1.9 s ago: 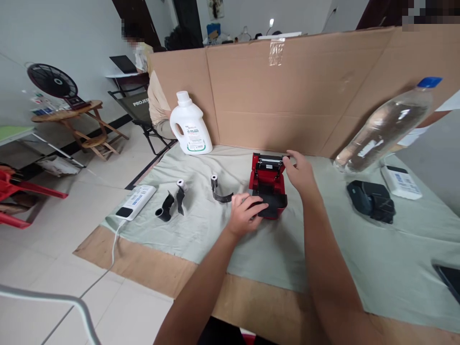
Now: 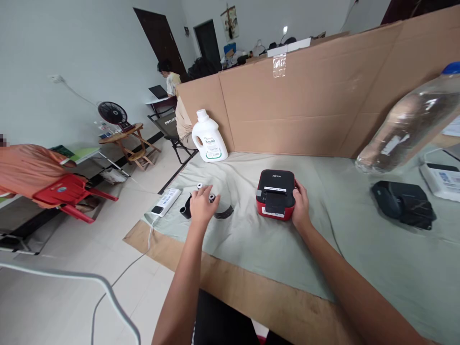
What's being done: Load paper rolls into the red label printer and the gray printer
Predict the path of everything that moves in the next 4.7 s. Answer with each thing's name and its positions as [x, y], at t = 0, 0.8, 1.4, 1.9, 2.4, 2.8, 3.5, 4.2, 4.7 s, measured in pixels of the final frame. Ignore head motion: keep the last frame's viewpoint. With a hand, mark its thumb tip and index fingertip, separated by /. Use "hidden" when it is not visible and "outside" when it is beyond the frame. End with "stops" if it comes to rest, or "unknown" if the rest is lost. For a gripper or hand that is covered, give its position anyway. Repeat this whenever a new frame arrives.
red label printer with black lid: [276, 195] [211, 163] [211, 166] stops
small dark gray printer: [401, 204] [401, 204] [401, 204] [397, 198] [312, 207] [307, 230] [304, 226] [289, 219] [279, 207]
left hand: [220, 195]/[216, 186] [197, 159]/[200, 160] [194, 163]/[196, 163] [285, 236]/[287, 219] [282, 236]/[284, 220] [282, 235]/[284, 220] [282, 236]/[284, 221] [281, 250]/[278, 229] [276, 254]/[271, 233]
right hand: [296, 189]/[293, 181] [210, 173]/[219, 154] [213, 175]/[224, 159] [379, 206]/[437, 195] [305, 217]/[338, 204] [295, 236]/[327, 224] [292, 236]/[326, 224] [280, 231]/[306, 220] [274, 211]/[298, 204]

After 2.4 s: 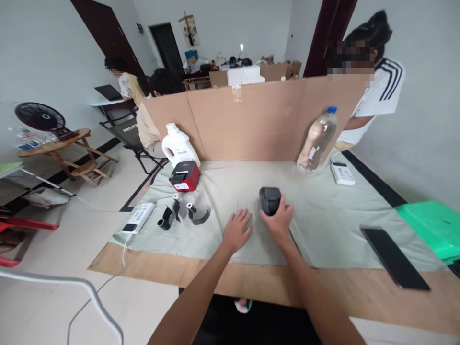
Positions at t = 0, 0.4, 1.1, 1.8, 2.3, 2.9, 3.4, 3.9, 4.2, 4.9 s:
small dark gray printer: [270, 200] [269, 218] [266, 215] [255, 212] [247, 204] stops
left hand: [251, 226]/[252, 214] [251, 225]/[252, 214] [251, 226]/[252, 214] [251, 237]/[248, 221] [247, 241]/[243, 226] [236, 206]/[239, 198] stops
right hand: [266, 208]/[285, 195] [260, 224]/[279, 211] [258, 224]/[278, 211] [249, 223]/[266, 210] [243, 208]/[260, 200] [259, 196]/[259, 189] [259, 196]/[262, 187] [259, 196]/[261, 188] [258, 196]/[260, 188] [258, 196]/[256, 192]

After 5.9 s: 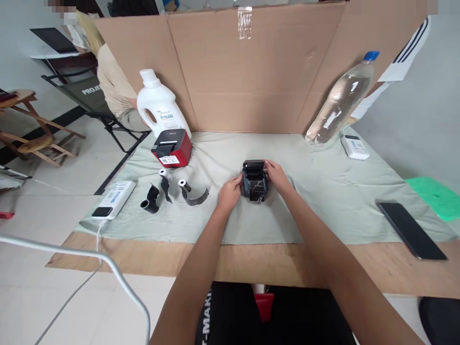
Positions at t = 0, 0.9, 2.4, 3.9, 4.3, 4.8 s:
paper roll with long black tail: [184, 185] [184, 185] [186, 186] [256, 186] [257, 196] [256, 198]
paper roll with scratched black tail: [257, 188] [256, 178] [159, 211] stops
left hand: [237, 185]/[244, 175] [242, 193]/[241, 182] [243, 192]/[241, 181] [248, 190]/[252, 177] [248, 194]/[257, 190] [247, 198]/[257, 193]
right hand: [265, 162]/[259, 164] [257, 177]/[256, 169] [175, 186]/[178, 183] [257, 164]/[259, 154] [260, 172]/[257, 167] [257, 176]/[257, 166]

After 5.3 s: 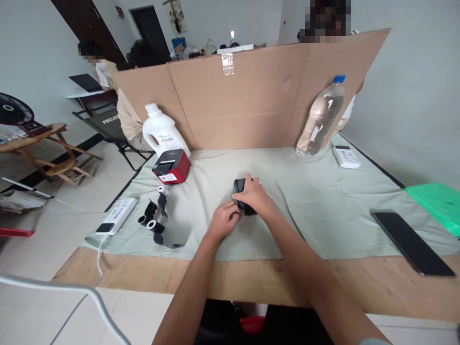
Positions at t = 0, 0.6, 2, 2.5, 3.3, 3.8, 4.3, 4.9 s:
red label printer with black lid: [172, 167] [172, 167] [171, 167] [173, 167] [240, 188] stops
small dark gray printer: [244, 196] [325, 177] stops
left hand: [236, 212]/[241, 215] [246, 220]/[248, 206] [153, 173]/[153, 169] [158, 168]/[158, 166] [226, 195]/[224, 189] [227, 197]/[228, 190] [223, 197]/[229, 194] [223, 199]/[228, 195]
right hand: [234, 195]/[245, 178] [317, 176]/[332, 164] [183, 180]/[189, 165] [173, 178]/[180, 159] [245, 205]/[255, 181] [245, 205]/[258, 179] [245, 204]/[258, 178] [252, 177]/[246, 180]

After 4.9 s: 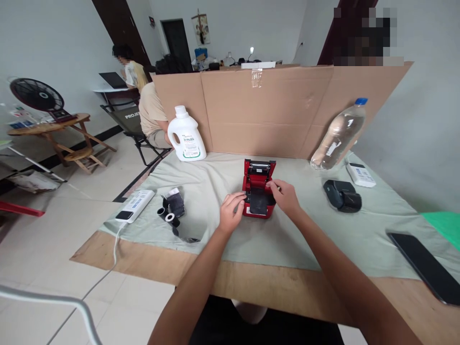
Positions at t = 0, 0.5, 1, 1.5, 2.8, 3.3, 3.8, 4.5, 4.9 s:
wide black paper roll: [259, 199] [260, 191] [209, 173] [199, 200] stops
black paper roll with white end: [175, 197] [175, 197] [175, 197] [175, 197] [261, 181] [255, 191] [259, 191] [258, 198] [259, 198]
left hand: [242, 200]/[248, 197] [242, 200]/[248, 197] [242, 201]/[247, 199] [244, 199]/[250, 196] [242, 201]/[249, 197] [243, 201]/[249, 197] [250, 206]/[252, 192] [253, 211]/[258, 209] [254, 208]/[254, 196]
right hand: [271, 183]/[264, 186] [261, 191]/[260, 191] [202, 171]/[204, 168] [185, 197]/[186, 188] [263, 181]/[262, 176] [263, 187]/[256, 183] [262, 195]/[256, 191] [271, 168]/[269, 170] [269, 189]/[270, 173]

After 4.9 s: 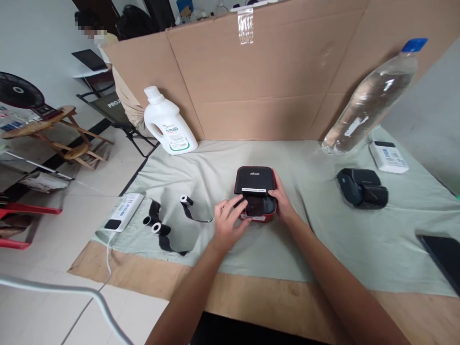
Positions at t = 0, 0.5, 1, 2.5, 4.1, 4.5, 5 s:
red label printer with black lid: [255, 193] [255, 194] [255, 195] [253, 193] [175, 167] stops
small dark gray printer: [362, 188] [362, 188] [362, 188] [362, 188] [362, 188] [362, 188] [345, 185]
wide black paper roll: [186, 202] [186, 202] [186, 202] [183, 214] stops
left hand: [248, 216]/[247, 203] [250, 213]/[241, 191] [250, 213]/[236, 187] [185, 208]/[186, 202] [163, 162]/[169, 163] [205, 200]/[202, 180] [295, 255]/[298, 231]
right hand: [267, 190]/[269, 168] [267, 191]/[269, 170] [271, 189]/[268, 170] [271, 188]/[269, 172] [169, 180]/[173, 160] [305, 183]/[321, 167] [330, 193]/[373, 180]

